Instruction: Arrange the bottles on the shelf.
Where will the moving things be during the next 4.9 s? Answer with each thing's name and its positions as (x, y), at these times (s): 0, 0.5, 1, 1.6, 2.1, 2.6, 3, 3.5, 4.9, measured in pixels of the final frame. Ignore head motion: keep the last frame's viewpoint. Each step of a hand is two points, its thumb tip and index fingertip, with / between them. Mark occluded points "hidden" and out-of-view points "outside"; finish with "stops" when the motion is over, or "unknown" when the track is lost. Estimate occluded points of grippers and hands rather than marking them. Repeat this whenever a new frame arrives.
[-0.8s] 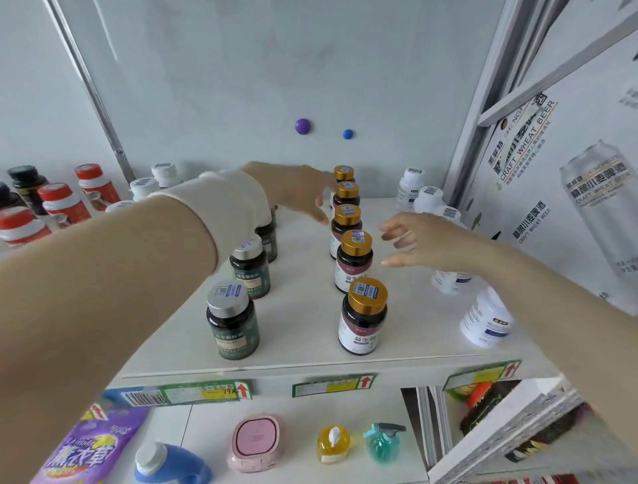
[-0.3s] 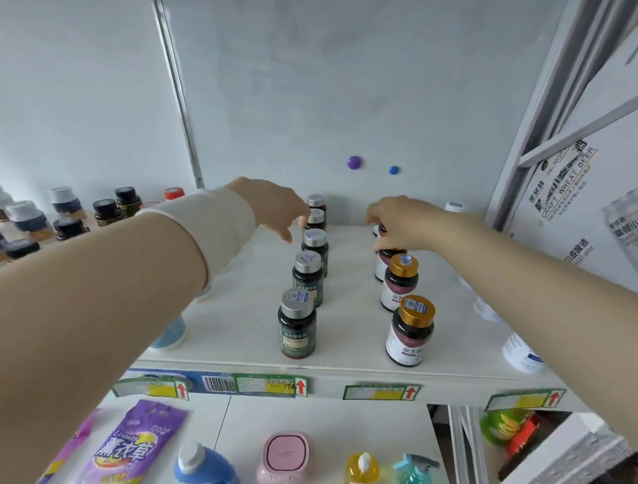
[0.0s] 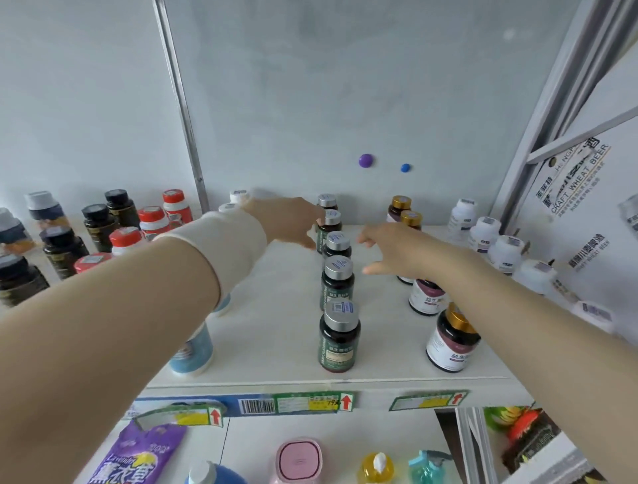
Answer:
green bottle with silver cap: (337, 248) (335, 254) (332, 255) (331, 255) (322, 254) stops
white bottle with light blue label: hidden (222, 241) (222, 241) (222, 241) (222, 241) (222, 241) (216, 242) (215, 245) (211, 249)
left hand: (315, 245)/(319, 223) (343, 250)/(341, 231) (337, 249)/(340, 231) (337, 254)/(335, 238) (290, 234)/(293, 213) (191, 231)/(198, 208) (220, 244)/(224, 220) (220, 243)/(225, 228) (6, 237)/(32, 214)
right hand: (360, 266)/(355, 235) (334, 293)/(346, 265) (331, 298)/(339, 274) (333, 301)/(341, 278) (340, 237)/(346, 200) (216, 253)/(227, 220) (198, 289)/(214, 258) (189, 286)/(197, 259) (59, 239)/(81, 208)

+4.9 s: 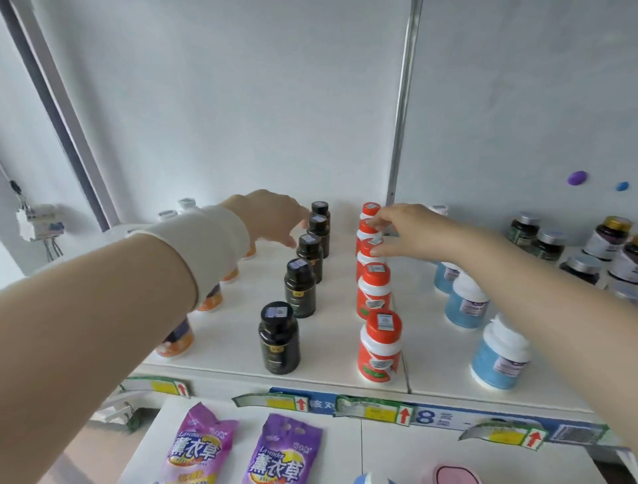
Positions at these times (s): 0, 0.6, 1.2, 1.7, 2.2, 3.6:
white bottle with navy and orange label: (209, 297) (209, 297) (209, 297) (209, 297) (209, 297) (199, 279)
white bottle with navy and orange label: (230, 273) (230, 273) (230, 273) (230, 273) (230, 273) (224, 252)
left hand: (296, 244)/(303, 224) (380, 252)/(378, 230) (378, 260)/(374, 241) (370, 257)/(371, 231) (246, 231)/(254, 211) (224, 254)/(230, 238)
right hand: (367, 249)/(365, 222) (366, 289)/(375, 266) (363, 299)/(371, 270) (365, 289)/(370, 265) (283, 239)/(292, 210) (197, 293)/(215, 271)

